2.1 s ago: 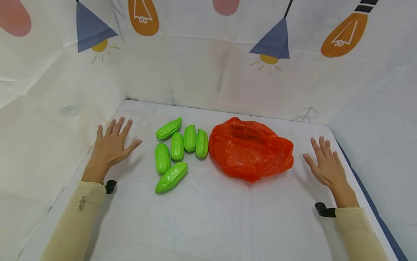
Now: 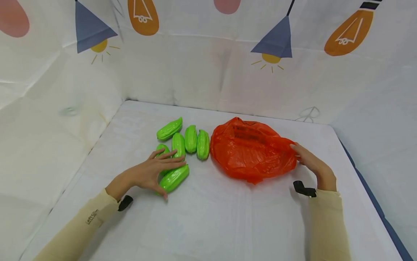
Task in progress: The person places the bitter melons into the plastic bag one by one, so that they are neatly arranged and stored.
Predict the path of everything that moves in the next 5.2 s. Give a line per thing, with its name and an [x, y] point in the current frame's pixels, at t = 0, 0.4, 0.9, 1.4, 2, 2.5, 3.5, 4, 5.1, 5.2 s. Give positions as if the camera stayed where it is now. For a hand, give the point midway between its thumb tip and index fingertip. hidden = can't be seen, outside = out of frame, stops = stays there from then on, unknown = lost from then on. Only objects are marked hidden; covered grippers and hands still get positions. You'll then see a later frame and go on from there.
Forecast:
green bitter melon: [174, 178] [174, 178] [175, 176] [188, 165] [211, 148] [233, 144] [246, 146] [249, 145] hidden hidden
left hand: [176, 183] [174, 184] [177, 180] [190, 168] [213, 151] [238, 146] [254, 147] [256, 146] unknown

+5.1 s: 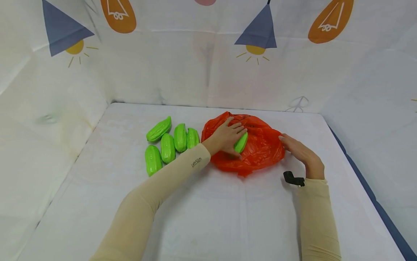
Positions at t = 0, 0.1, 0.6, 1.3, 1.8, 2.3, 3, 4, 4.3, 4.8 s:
green bitter melon: [153, 159] [153, 159] [153, 159] [153, 159] [153, 159] [153, 159] [148, 157] [145, 158] stops

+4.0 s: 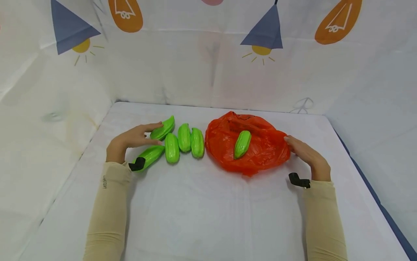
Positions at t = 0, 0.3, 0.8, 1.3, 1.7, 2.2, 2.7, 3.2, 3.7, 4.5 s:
green bitter melon: [163, 129] [163, 128] [162, 129] [162, 130] [162, 129] [161, 129] [162, 123] [177, 120] [210, 114] [250, 126]
left hand: [161, 134] [160, 135] [161, 135] [162, 133] [162, 132] [160, 130] [161, 124] [177, 122] [211, 116] [254, 129]

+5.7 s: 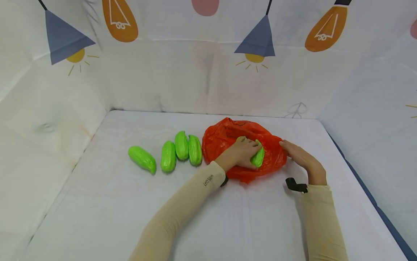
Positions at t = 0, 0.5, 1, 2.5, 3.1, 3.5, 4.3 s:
left hand: [263, 158] [263, 159] [263, 159] [258, 152] [239, 140] unknown

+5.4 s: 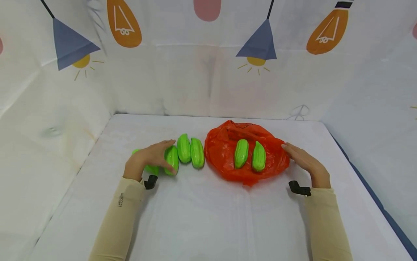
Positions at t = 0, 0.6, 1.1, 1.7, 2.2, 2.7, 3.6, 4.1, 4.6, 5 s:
green bitter melon: [171, 159] [171, 158] [171, 157] [178, 151] [188, 146] [196, 148] [209, 152] [230, 143] [257, 149] [267, 155]

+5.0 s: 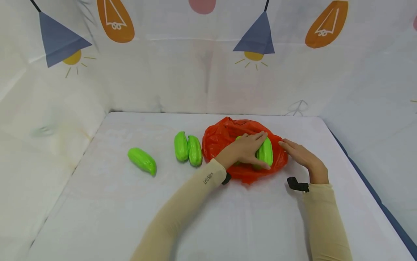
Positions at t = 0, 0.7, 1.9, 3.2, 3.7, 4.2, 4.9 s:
left hand: [272, 151] [278, 154] [271, 157] [274, 145] [266, 138] [239, 128] [192, 137]

